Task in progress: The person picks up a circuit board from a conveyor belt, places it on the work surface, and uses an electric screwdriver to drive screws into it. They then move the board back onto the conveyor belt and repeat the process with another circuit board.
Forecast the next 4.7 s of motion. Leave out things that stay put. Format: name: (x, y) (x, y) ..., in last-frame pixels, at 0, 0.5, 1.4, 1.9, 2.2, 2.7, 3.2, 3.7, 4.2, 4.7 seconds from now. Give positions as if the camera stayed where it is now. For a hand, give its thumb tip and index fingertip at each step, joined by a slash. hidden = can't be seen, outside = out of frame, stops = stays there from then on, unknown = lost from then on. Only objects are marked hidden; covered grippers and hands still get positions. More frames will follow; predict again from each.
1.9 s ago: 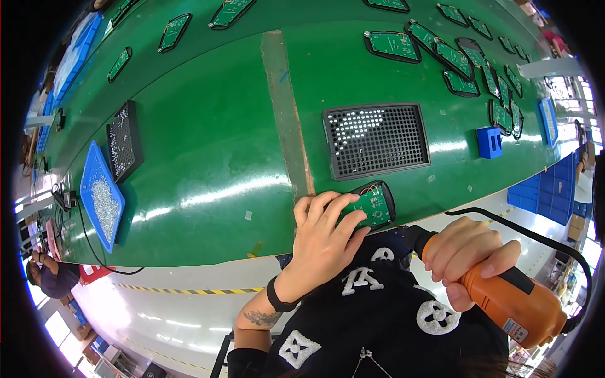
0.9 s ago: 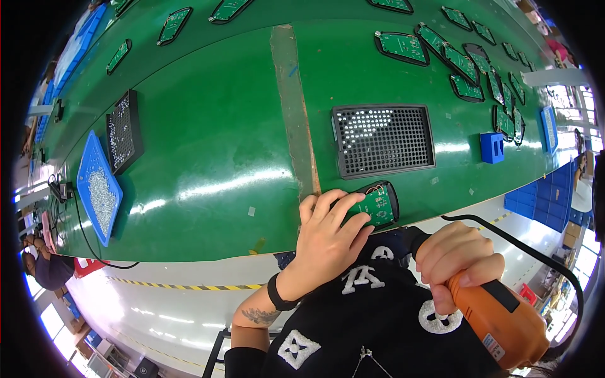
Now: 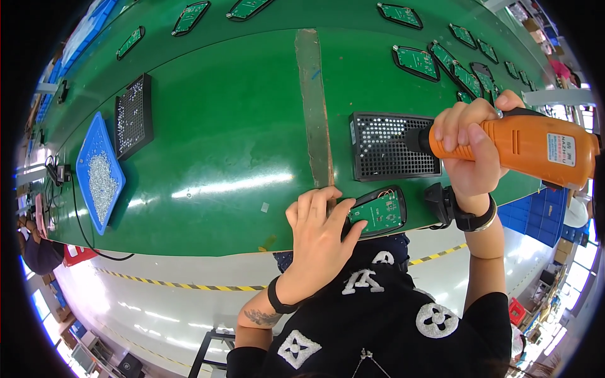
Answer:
orange electric screwdriver: (506, 145) (505, 143) (488, 245) (485, 248) (483, 250) (524, 247) (554, 211) (527, 122) (515, 114) (519, 128)
green circuit board in black housing: (375, 211) (385, 210) (386, 205) (384, 205) (385, 206) (396, 217) outside stops
green circuit board in black housing: (400, 15) (400, 15) (400, 15) (400, 15) (400, 15) (400, 15) (400, 15) (399, 20) (382, 215) (382, 209)
left hand: (358, 225)/(352, 204) (373, 220)/(368, 199) (375, 216)/(372, 194) (374, 217)/(371, 194) (373, 217)/(371, 194) (375, 225)/(370, 205) (342, 10)/outside (390, 41)/(386, 19) (372, 250)/(383, 222) (378, 233)/(384, 211)
right hand: (478, 130)/(499, 94) (479, 129)/(500, 93) (442, 256)/(488, 219) unknown

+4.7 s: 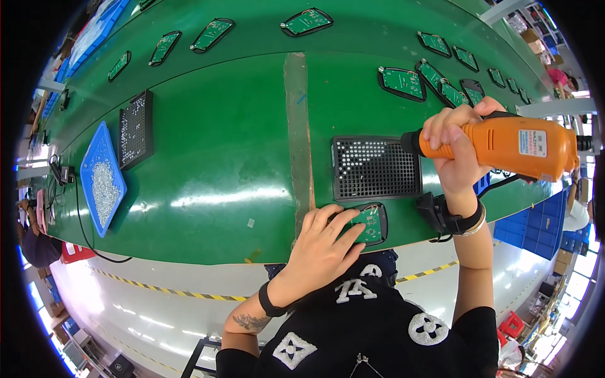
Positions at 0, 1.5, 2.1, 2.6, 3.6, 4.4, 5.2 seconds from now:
orange electric screwdriver: (493, 145) (460, 299) (455, 299) (457, 288) (471, 167) (438, 259) (436, 258)
left hand: (358, 247)/(362, 227) (357, 244)/(361, 229) (355, 245)/(359, 231) (357, 245)/(361, 232) (342, 237)/(337, 217) (353, 233)/(348, 212) (353, 233)/(348, 213)
right hand: (458, 130)/(481, 103) (422, 306)/(461, 290) (420, 305)/(456, 289) (416, 296)/(451, 274) (453, 155)/(472, 121) (409, 272)/(453, 240) (412, 269)/(455, 237)

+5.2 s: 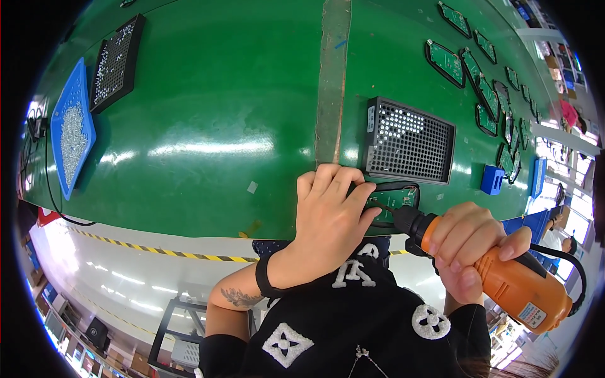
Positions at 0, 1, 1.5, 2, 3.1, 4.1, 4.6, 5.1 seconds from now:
orange electric screwdriver: (487, 267) (496, 287) (538, 272) (551, 230) (548, 199) (481, 302) stops
green circuit board in black housing: (388, 204) (390, 204) outside outside outside hidden hidden hidden
green circuit board in black housing: (445, 62) (445, 62) (445, 62) (439, 61) (378, 205) stops
left hand: (369, 212)/(371, 189) (372, 210)/(373, 187) outside (419, 70)/(427, 48) (361, 228)/(370, 207) (360, 225)/(367, 211) (361, 225)/(364, 213) unknown
right hand: (457, 274)/(511, 250) (452, 289)/(499, 266) (535, 270)/(549, 256) (526, 197)/(551, 188) (525, 173)/(551, 161) (454, 310)/(493, 296) (451, 307)/(497, 295) (451, 306)/(496, 293)

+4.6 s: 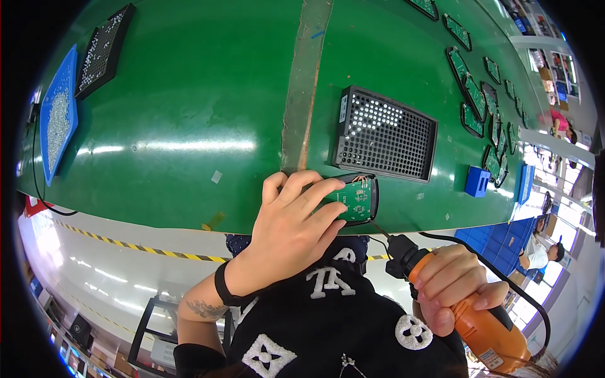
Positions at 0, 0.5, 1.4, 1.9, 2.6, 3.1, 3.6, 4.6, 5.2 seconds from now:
orange electric screwdriver: (465, 307) (463, 305) (465, 304) (492, 271) (500, 253) (505, 239) (441, 283) (437, 282) (467, 286)
green circuit board in black housing: (347, 199) (347, 199) (346, 198) (342, 200) (335, 202) (330, 201) (328, 200) hidden (327, 204)
right hand: (431, 313)/(483, 300) (431, 311)/(482, 298) (422, 305)/(469, 292) (469, 274)/(527, 244) unknown

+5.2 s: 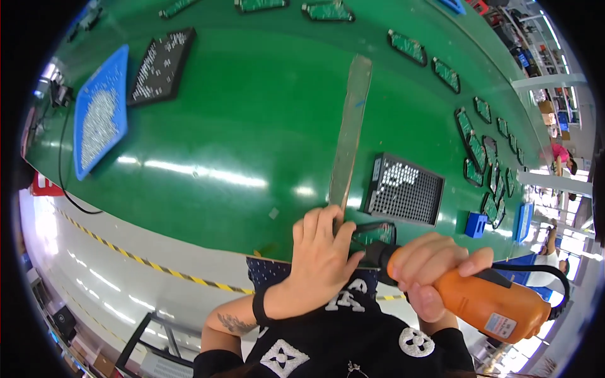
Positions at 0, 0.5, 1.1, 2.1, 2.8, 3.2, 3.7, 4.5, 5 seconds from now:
orange electric screwdriver: (463, 288) (510, 297) (522, 243) hidden (472, 317) (463, 320) (462, 318) (459, 316) (447, 318)
green circuit board in black housing: (369, 241) (404, 43) outside stops
green circuit board in black housing: (407, 46) (407, 46) (417, 59) (364, 240) stops
left hand: (352, 251)/(353, 230) (379, 45)/(368, 37) (404, 73)/(409, 53) (352, 264)/(365, 241) (355, 257)/(366, 240) (354, 257)/(366, 242) (356, 258)/(365, 243) stops
right hand: (415, 298)/(473, 273) (510, 294)/(522, 282) (511, 226)/(526, 216) unknown

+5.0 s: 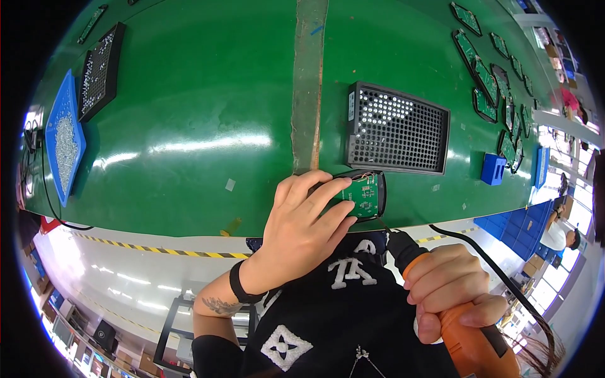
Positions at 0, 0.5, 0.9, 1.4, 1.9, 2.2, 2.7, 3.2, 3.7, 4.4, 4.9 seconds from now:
orange electric screwdriver: (456, 315) (526, 229) (521, 173) (518, 174) (437, 308) (433, 300) (414, 319) (532, 274) (547, 241) (547, 131) (545, 136)
green circuit board in black housing: (355, 197) (350, 200) (344, 201) (343, 201) (342, 201) (342, 201) (339, 203) (344, 251) outside stops
green circuit board in black housing: outside outside outside outside outside outside outside outside outside (345, 206) (353, 195)
left hand: (344, 219)/(347, 206) (346, 224)/(348, 206) (322, 209)/(317, 187) (322, 209)/(316, 187) unknown
right hand: (414, 319)/(469, 312) (517, 249)/(563, 206) (518, 160)/(557, 121) (518, 167)/(557, 129) (403, 327)/(477, 313) (396, 313)/(478, 298) (365, 317)/(429, 315) (520, 278)/(539, 237) (536, 222)/(547, 204) (509, 98)/(533, 91) (507, 105)/(533, 96)

